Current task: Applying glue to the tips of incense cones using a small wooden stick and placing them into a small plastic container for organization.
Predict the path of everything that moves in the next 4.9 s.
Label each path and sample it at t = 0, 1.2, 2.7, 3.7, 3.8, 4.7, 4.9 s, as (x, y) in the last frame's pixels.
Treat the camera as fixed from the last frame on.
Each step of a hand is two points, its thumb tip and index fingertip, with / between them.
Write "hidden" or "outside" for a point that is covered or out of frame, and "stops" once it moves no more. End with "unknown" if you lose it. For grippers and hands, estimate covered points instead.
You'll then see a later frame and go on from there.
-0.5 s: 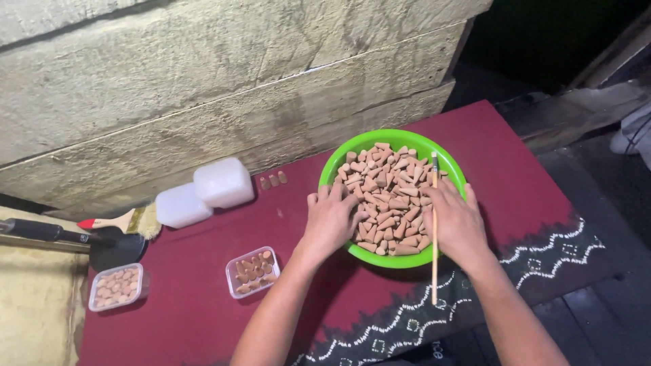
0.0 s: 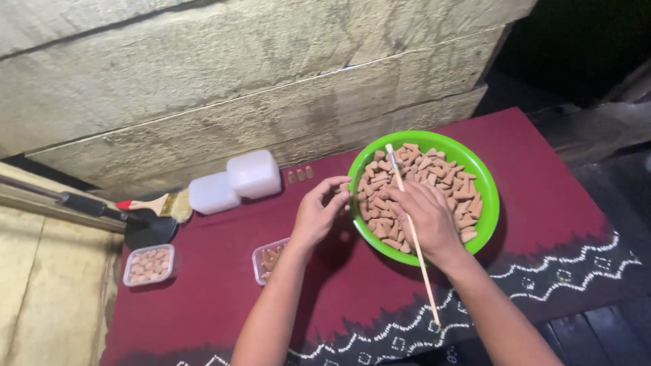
thin wooden paintbrush: (414, 235) (333, 242) (328, 254) (330, 251) (326, 249) (324, 255) (328, 256)
left hand: (345, 196)/(349, 180) (260, 216)/(262, 201) stops
right hand: (390, 206)/(387, 192) (305, 229)/(298, 223) (295, 241)/(289, 237) (301, 239)/(293, 234) (300, 238)/(292, 231) (298, 243)/(290, 236) (297, 245)/(290, 240)

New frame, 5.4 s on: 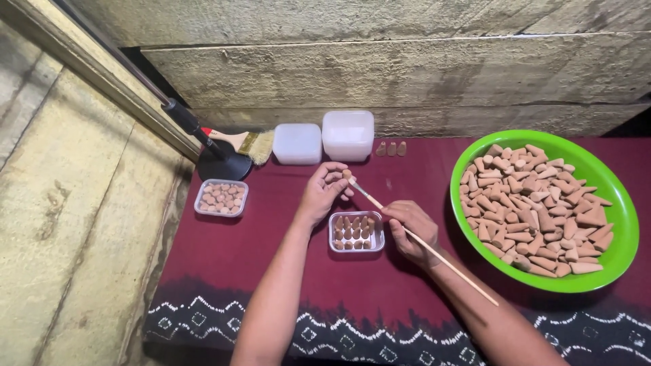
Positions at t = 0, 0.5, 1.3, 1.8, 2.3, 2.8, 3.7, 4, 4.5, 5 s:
left hand: (347, 180)/(345, 166) (349, 183)/(344, 167) (347, 180)/(349, 165) (347, 182)/(349, 165) (346, 181)/(351, 165) (346, 183)/(351, 170) (342, 176)/(350, 177) (340, 174)/(349, 179) stops

